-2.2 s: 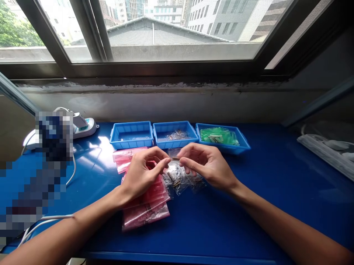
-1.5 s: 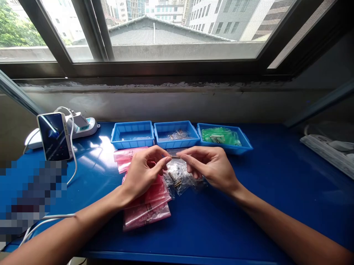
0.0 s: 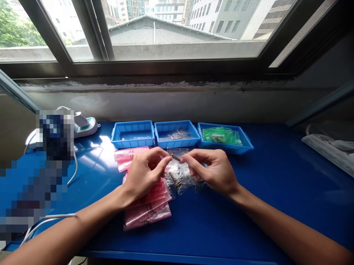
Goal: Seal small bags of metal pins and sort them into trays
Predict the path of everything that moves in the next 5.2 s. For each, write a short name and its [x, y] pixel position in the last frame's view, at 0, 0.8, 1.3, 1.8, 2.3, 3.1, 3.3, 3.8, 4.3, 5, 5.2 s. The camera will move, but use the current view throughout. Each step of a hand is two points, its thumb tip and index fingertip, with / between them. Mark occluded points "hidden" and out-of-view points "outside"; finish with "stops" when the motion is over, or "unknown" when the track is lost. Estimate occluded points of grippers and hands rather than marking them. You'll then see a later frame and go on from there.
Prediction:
small clear bag of metal pins: [176, 156] [176, 157] [189, 132] [179, 135] [179, 135] hidden hidden hidden hidden hidden hidden
left hand: [174, 158]/[173, 164] [172, 159]/[175, 157] [169, 152]/[171, 159] [173, 158]/[175, 167] [174, 161]/[175, 170] [175, 158]/[175, 163] [175, 159]/[174, 164] [174, 157]/[173, 162] [172, 156]/[173, 156] [173, 156]/[173, 159] [173, 156]/[170, 165]
right hand: [181, 157]/[181, 167] [185, 159]/[175, 154] [194, 136]/[186, 140] [195, 158]/[206, 160] [195, 169]/[209, 169] [178, 164]/[181, 170] [180, 161]/[183, 167] [179, 163]/[181, 171] [181, 159]/[173, 152] [182, 160]/[180, 168] [179, 160]/[182, 172]

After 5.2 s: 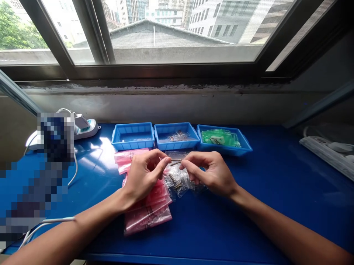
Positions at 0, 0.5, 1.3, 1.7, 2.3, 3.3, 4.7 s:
small clear bag of metal pins: [176, 158] [174, 159] [189, 134] [181, 136] [181, 136] [181, 136] hidden
small green bag of metal pins: [191, 158] [191, 158] [191, 158] [191, 158] [191, 158] [196, 157] [176, 154]
left hand: [173, 158]/[170, 167] [170, 157]/[172, 155] [165, 152]/[168, 152] [167, 155]/[171, 160] [169, 157]/[173, 164] [173, 162]/[177, 165] [167, 158]/[170, 152]
right hand: [179, 162]/[182, 173] [180, 160]/[172, 154] [193, 137]/[185, 143] [196, 158]/[201, 155] [197, 164]/[198, 158] [194, 161]/[204, 159] [185, 159]/[176, 146]

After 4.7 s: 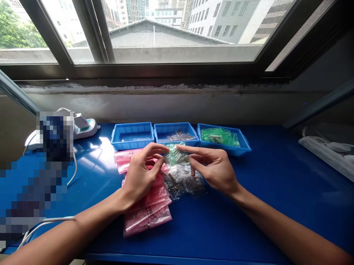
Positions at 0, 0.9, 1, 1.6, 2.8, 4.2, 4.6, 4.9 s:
small green bag of metal pins: [176, 154] [176, 157] [177, 157] [175, 156] [217, 135] stops
small clear bag of metal pins: hidden hidden hidden hidden hidden [178, 163] [178, 156] [178, 157]
left hand: [167, 158]/[170, 152] [172, 157]/[168, 167] [173, 157]/[169, 166] [169, 156]/[171, 153] [171, 158]/[171, 169] [171, 159]/[171, 171] [170, 157]/[170, 156] [174, 161]/[174, 165]
right hand: [185, 159]/[175, 145] [179, 158]/[191, 173] [178, 158]/[191, 172] [184, 157]/[176, 148] [222, 131]/[227, 134] [182, 163]/[181, 165] [183, 153]/[184, 160] [182, 153]/[181, 160]

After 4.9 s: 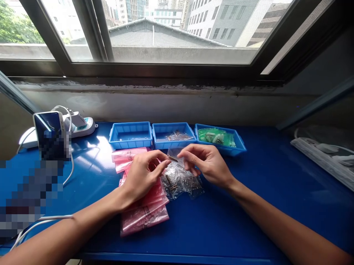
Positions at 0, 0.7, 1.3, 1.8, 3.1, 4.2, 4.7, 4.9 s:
small clear bag of metal pins: [175, 156] [174, 159] [174, 158] [173, 155] [174, 160] [186, 132] [178, 136] [178, 136]
left hand: [172, 160]/[172, 165] [172, 159]/[170, 166] [172, 159]/[171, 164] [168, 158]/[170, 151] [170, 157]/[172, 158] [167, 153]/[169, 157] [169, 156]/[170, 162] [169, 157]/[170, 163]
right hand: [180, 153]/[178, 159] [173, 165]/[179, 168] [174, 161]/[177, 164] [180, 158]/[173, 148] [179, 157]/[173, 156] [191, 137]/[186, 143] [180, 164]/[179, 158] [184, 157]/[181, 160]

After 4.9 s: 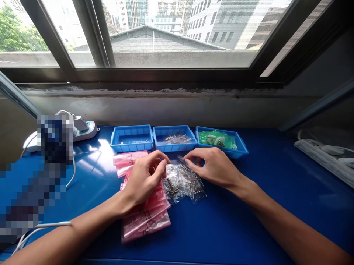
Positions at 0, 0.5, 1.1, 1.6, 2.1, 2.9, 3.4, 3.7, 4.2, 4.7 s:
small clear bag of metal pins: [183, 161] [178, 155] [173, 163] [175, 160] [173, 159] [173, 161] [174, 160] [173, 162] [185, 136] [179, 139]
left hand: [170, 160]/[171, 167] [174, 161]/[171, 155] [173, 163]/[170, 169] [169, 162]/[171, 159] [166, 161]/[170, 157] [171, 159]/[169, 166] [167, 161]/[171, 155] [171, 160]/[170, 166] [165, 154]/[168, 163] [168, 157]/[169, 169]
right hand: [186, 160]/[182, 163] [183, 155]/[181, 157] [174, 167]/[177, 173] [179, 163]/[171, 155] [180, 163]/[173, 153] [177, 165]/[174, 170] [183, 163]/[174, 152] [179, 165]/[174, 168] [192, 141]/[185, 141] [188, 160]/[181, 152]

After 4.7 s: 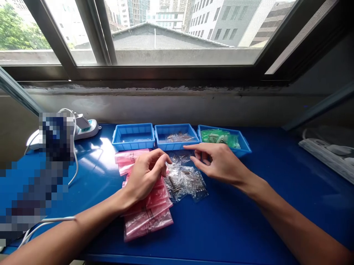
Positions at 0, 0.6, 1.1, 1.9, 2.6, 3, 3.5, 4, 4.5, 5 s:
small clear bag of metal pins: [180, 159] [180, 154] [175, 160] [175, 157] [176, 162] [176, 161] [176, 162] [187, 133] [178, 138] [178, 138]
left hand: [170, 155]/[171, 167] [173, 157]/[170, 154] [175, 161]/[171, 166] [168, 160]/[173, 156] [174, 159]/[170, 170] [173, 159]/[173, 165] [174, 160]/[175, 162] [168, 153]/[170, 151] [180, 185]/[190, 188] outside/[5, 167]
right hand: [190, 158]/[183, 151] [184, 154]/[183, 156] [176, 165]/[177, 167] [183, 162]/[174, 150] [181, 163]/[183, 176] [180, 163]/[178, 171] [180, 164]/[176, 167] [191, 137]/[186, 143] [180, 155]/[175, 157] [181, 156]/[177, 158]

